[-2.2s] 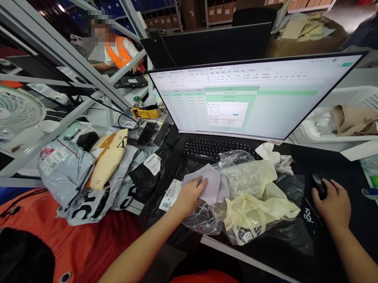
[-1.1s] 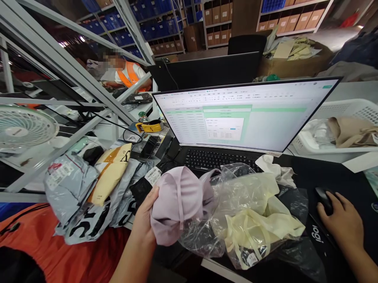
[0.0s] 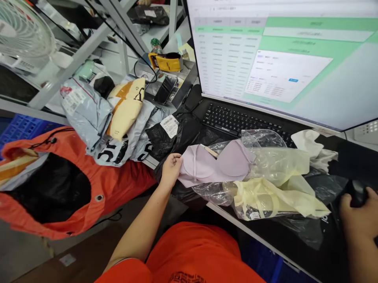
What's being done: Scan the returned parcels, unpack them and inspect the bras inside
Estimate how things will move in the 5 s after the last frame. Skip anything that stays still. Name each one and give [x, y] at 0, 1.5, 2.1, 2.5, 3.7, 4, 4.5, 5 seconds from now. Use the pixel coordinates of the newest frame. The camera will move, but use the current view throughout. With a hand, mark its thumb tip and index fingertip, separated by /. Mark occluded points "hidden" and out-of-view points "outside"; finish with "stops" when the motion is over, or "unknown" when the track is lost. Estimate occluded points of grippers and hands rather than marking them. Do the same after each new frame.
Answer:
lavender bra: [214, 164] [173, 161] [192, 141] [202, 131] [207, 154] [207, 154] [204, 161] [186, 164]
left hand: [182, 158]/[180, 157] [133, 160]/[128, 150] unknown

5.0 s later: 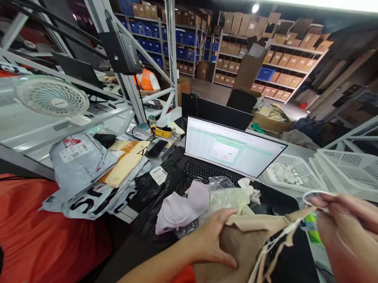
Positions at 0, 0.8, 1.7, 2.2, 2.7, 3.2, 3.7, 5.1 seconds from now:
beige bra: [248, 244] [211, 213] [203, 204] [195, 208] [184, 215] [177, 219] [175, 217] [173, 205]
left hand: [238, 273]/[235, 211] [199, 191]/[200, 195] [209, 229]/[210, 216] [195, 221]/[197, 216] [183, 192]/[181, 200] [169, 194]/[167, 199] [162, 193]/[158, 199] [168, 198]/[169, 201]
right hand: [318, 207]/[325, 203] [266, 182]/[264, 179] [223, 210]/[214, 210] [219, 208]/[221, 208] [222, 190]/[221, 183] [199, 237]/[198, 228] [197, 237]/[191, 233] [221, 225]/[224, 215]

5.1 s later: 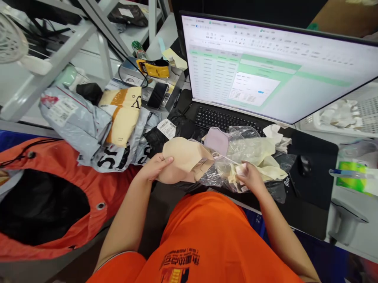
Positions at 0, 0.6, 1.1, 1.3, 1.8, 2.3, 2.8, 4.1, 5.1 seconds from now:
lavender bra: [216, 141] [216, 141] [216, 141] [216, 141] [216, 141] [216, 141] [216, 141] [204, 150] [203, 155]
beige bra: [185, 160] [184, 161] [179, 170] [188, 172] [197, 185] [216, 170] [231, 176] [259, 178] [266, 177]
left hand: [175, 160]/[179, 159] [164, 154]/[172, 152] [178, 146]/[181, 150] [187, 143]/[193, 147] unknown
right hand: [237, 174]/[240, 165] [248, 162]/[244, 156] [218, 172]/[227, 147] [206, 163]/[211, 140] [228, 171]/[218, 169] [231, 170]/[219, 167] [248, 166]/[232, 160] [264, 177]/[263, 171] [208, 165]/[209, 147]

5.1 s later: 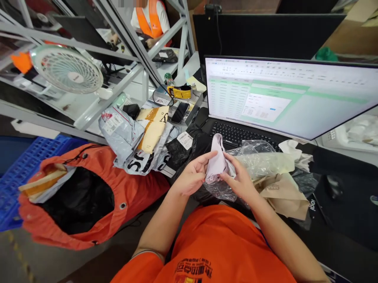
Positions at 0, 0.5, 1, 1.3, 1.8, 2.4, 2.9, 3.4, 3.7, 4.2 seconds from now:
lavender bra: [218, 162] [225, 172] [232, 172] [231, 173] [233, 182] [234, 188] [232, 178] stops
black computer mouse: [333, 187] [333, 187] [333, 187] [333, 187] [333, 187] [333, 187] [331, 180] [328, 183] stops
left hand: [213, 177]/[216, 153] [217, 186]/[219, 151] [218, 186]/[220, 165] [219, 189]/[223, 167] [224, 186]/[228, 167] [240, 175]/[243, 172] [227, 137]/[227, 133] [225, 142]/[224, 135] stops
right hand: [222, 171]/[223, 155] [233, 171]/[234, 167] [242, 175]/[243, 170] [242, 175]/[242, 170] [241, 181]/[242, 173] [343, 197]/[352, 194] [326, 180]/[342, 176] [321, 183]/[330, 178] [322, 182]/[332, 178] [320, 182]/[329, 178]

